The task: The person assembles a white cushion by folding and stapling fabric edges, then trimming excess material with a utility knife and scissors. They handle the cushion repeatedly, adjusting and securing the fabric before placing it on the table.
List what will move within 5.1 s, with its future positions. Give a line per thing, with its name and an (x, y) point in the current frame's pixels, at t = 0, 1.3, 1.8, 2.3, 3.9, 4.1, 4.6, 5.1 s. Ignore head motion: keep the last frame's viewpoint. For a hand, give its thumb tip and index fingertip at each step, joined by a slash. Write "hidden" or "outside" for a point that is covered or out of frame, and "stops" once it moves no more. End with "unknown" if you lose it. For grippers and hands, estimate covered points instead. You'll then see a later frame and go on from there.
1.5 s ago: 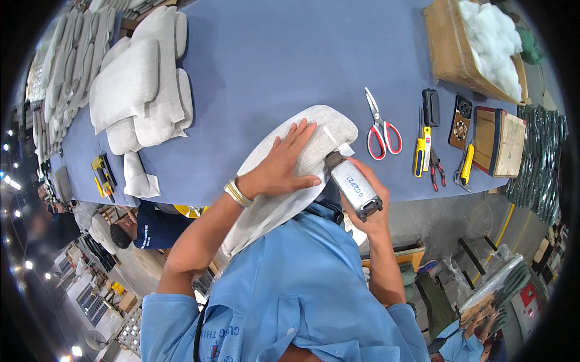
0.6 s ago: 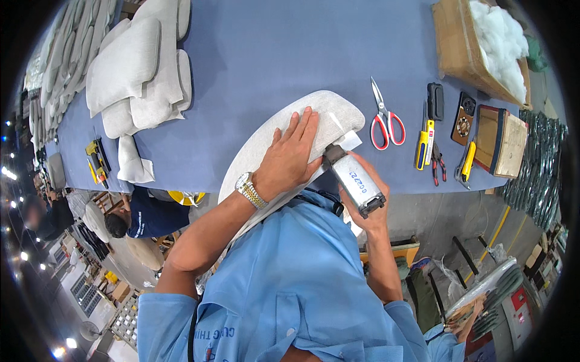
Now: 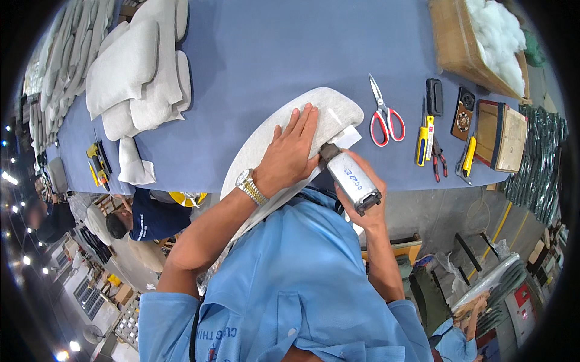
silver pneumatic staple gun: (351, 178) (346, 175) (345, 181) (343, 183) (338, 189) (337, 186) (330, 189) (318, 181)
left hand: (315, 159)/(314, 110) (310, 161)/(298, 118) (308, 164)/(300, 119) (305, 165)/(303, 118) (301, 175)/(287, 133) (298, 172)/(285, 130) (293, 173)/(285, 128) (282, 165)/(279, 121)
right hand: (339, 186)/(345, 152) (332, 186)/(342, 155) (331, 191)/(337, 160) (330, 191)/(336, 161) (325, 198)/(328, 168) (325, 196)/(328, 166) (319, 200)/(321, 167) (309, 194)/(307, 164)

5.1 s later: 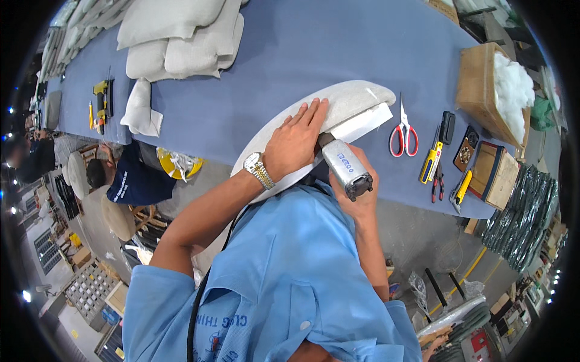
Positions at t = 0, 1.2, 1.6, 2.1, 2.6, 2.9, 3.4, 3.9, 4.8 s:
silver pneumatic staple gun: (345, 165) (352, 165) (343, 176) (339, 182) (338, 171) (334, 171) (336, 180) (335, 184) (326, 182)
left hand: (309, 145)/(322, 101) (310, 156)/(304, 111) (307, 158)/(305, 113) (306, 161)/(306, 113) (301, 172)/(299, 116) (299, 164)/(289, 120) (300, 168)/(291, 124) (299, 169)/(293, 125) (288, 180)/(283, 128)
right hand: (332, 175)/(341, 145) (338, 173)/(343, 144) (334, 180)/(337, 151) (330, 187)/(333, 158) (326, 184)/(330, 152) (324, 183)/(329, 151) (325, 189)/(328, 158) (322, 193)/(326, 163) (315, 192)/(318, 161)

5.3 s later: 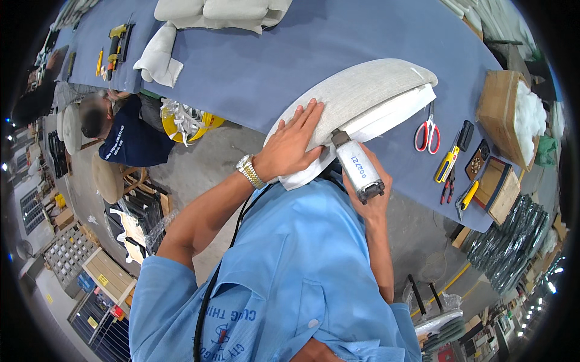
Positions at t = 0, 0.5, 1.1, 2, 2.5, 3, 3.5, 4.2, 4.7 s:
silver pneumatic staple gun: (358, 166) (359, 172) (352, 174) (337, 165) (334, 167) (329, 172) (328, 178) (318, 176) (322, 181)
left hand: (318, 151)/(320, 105) (320, 156)/(325, 109) (315, 153)/(321, 106) (302, 151)/(297, 105) (302, 152)/(296, 106) (305, 154)/(299, 106) (310, 156)/(306, 109) (298, 156)/(296, 111) (301, 163)/(302, 116)
right hand: (344, 173)/(356, 143) (346, 180)/(357, 150) (340, 178)/(350, 151) (331, 171)/(339, 140) (327, 172)/(334, 142) (324, 178)/(328, 148) (327, 186)/(334, 156) (320, 182)/(329, 151) (318, 189)/(326, 157)

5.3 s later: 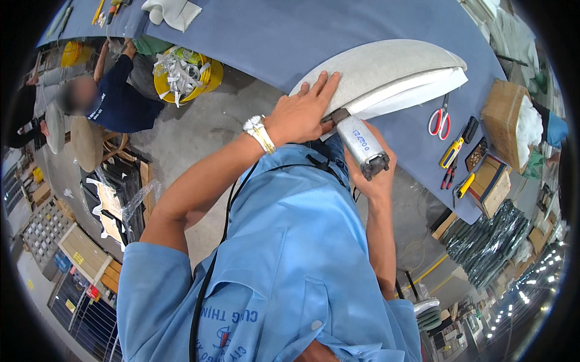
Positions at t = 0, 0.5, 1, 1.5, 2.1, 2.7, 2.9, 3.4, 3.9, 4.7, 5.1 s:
light grey fabric cushion: (376, 75) (373, 77) (376, 69) (372, 72) (384, 73) (384, 79) (417, 40) (376, 30) (367, 41) (411, 46) (437, 49)
silver pneumatic staple gun: (361, 142) (359, 145) (349, 133) (350, 137) (414, 139) (423, 112) stops
yellow utility knife with black grip: (465, 186) (465, 186) (465, 186) (465, 186) (465, 186) (465, 186) (465, 186) (465, 186) (465, 186) (459, 181) (476, 151)
left hand: (331, 128)/(335, 74) (318, 126)/(329, 80) (313, 120)/(326, 73) (315, 123)/(328, 75) (325, 119)/(331, 78) (342, 152)/(350, 112) (364, 122)/(354, 63) (332, 80)/(309, 57) (340, 124)/(316, 108) (411, 62)/(394, 35) (445, 13)/outside
right hand: (346, 152)/(356, 122) (341, 150)/(355, 121) (337, 142)/(347, 110) (339, 151)/(346, 116) (404, 147)/(420, 129) (420, 67)/(422, 63) (430, 36)/(437, 18) (335, 56)/(318, 42) (442, 130)/(444, 128) (451, 186)/(457, 189) (474, 157)/(477, 151)

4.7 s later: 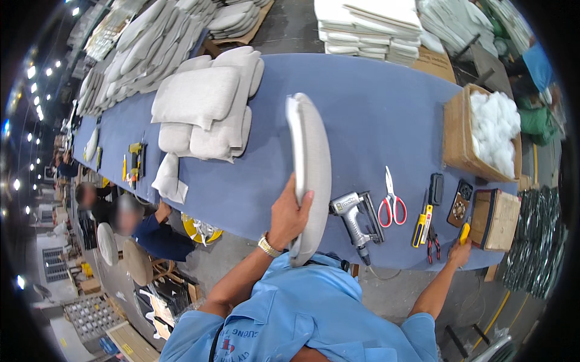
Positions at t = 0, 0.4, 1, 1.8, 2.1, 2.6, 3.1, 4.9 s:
light grey fabric cushion: (310, 176) (317, 174) (320, 170) (324, 165) (324, 162) (324, 163) (323, 165) (325, 169)
yellow utility knife with black grip: (464, 233) (443, 212) (383, 143) (379, 115) (351, 114) (340, 110) (340, 118) (351, 206)
left hand: (310, 194)/(295, 176) (312, 129)/(311, 106) (323, 109)/(314, 107) (326, 108)/(319, 114) (324, 109)/(322, 116) (325, 110)/(323, 115) (323, 106)/(321, 112) (328, 95)/(323, 99)
right hand: (459, 242)/(467, 240) (447, 216)/(453, 204) (382, 152)/(378, 144) (375, 123)/(378, 116) (349, 120)/(351, 106) (339, 120)/(336, 104) (339, 126)/(335, 114) (344, 208)/(341, 193)

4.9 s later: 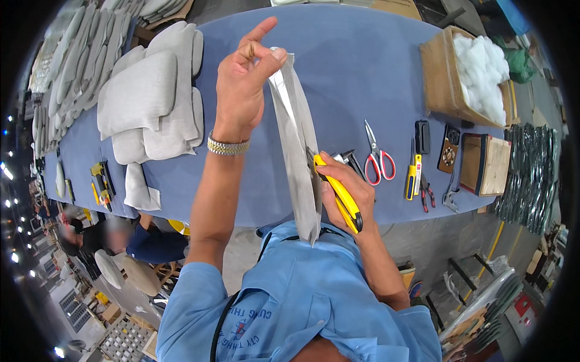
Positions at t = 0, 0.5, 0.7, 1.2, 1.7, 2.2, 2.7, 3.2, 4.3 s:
light grey fabric cushion: (297, 149) (299, 154) (295, 155) (303, 156) (300, 155) (313, 162) (301, 159) (311, 159) (310, 152)
yellow utility knife with black grip: (338, 192) (331, 199) (331, 197) (341, 192) (339, 214) (338, 243) (339, 244) (344, 240) (341, 260)
left hand: (282, 55)/(277, 62) (309, 139)/(310, 130) (307, 137)/(292, 130) (321, 126)/(306, 127) (309, 111)/(301, 126) (332, 170)/(338, 153) (315, 194)/(300, 195) (329, 185)/(311, 186) (316, 159)/(315, 178)
right hand: (328, 183)/(321, 168) (321, 191)/(319, 175) (318, 189)/(318, 173) (330, 185)/(330, 168) (329, 204)/(331, 190) (329, 234)/(329, 222) (327, 233)/(329, 220) (332, 230)/(337, 217) (331, 251)/(333, 242)

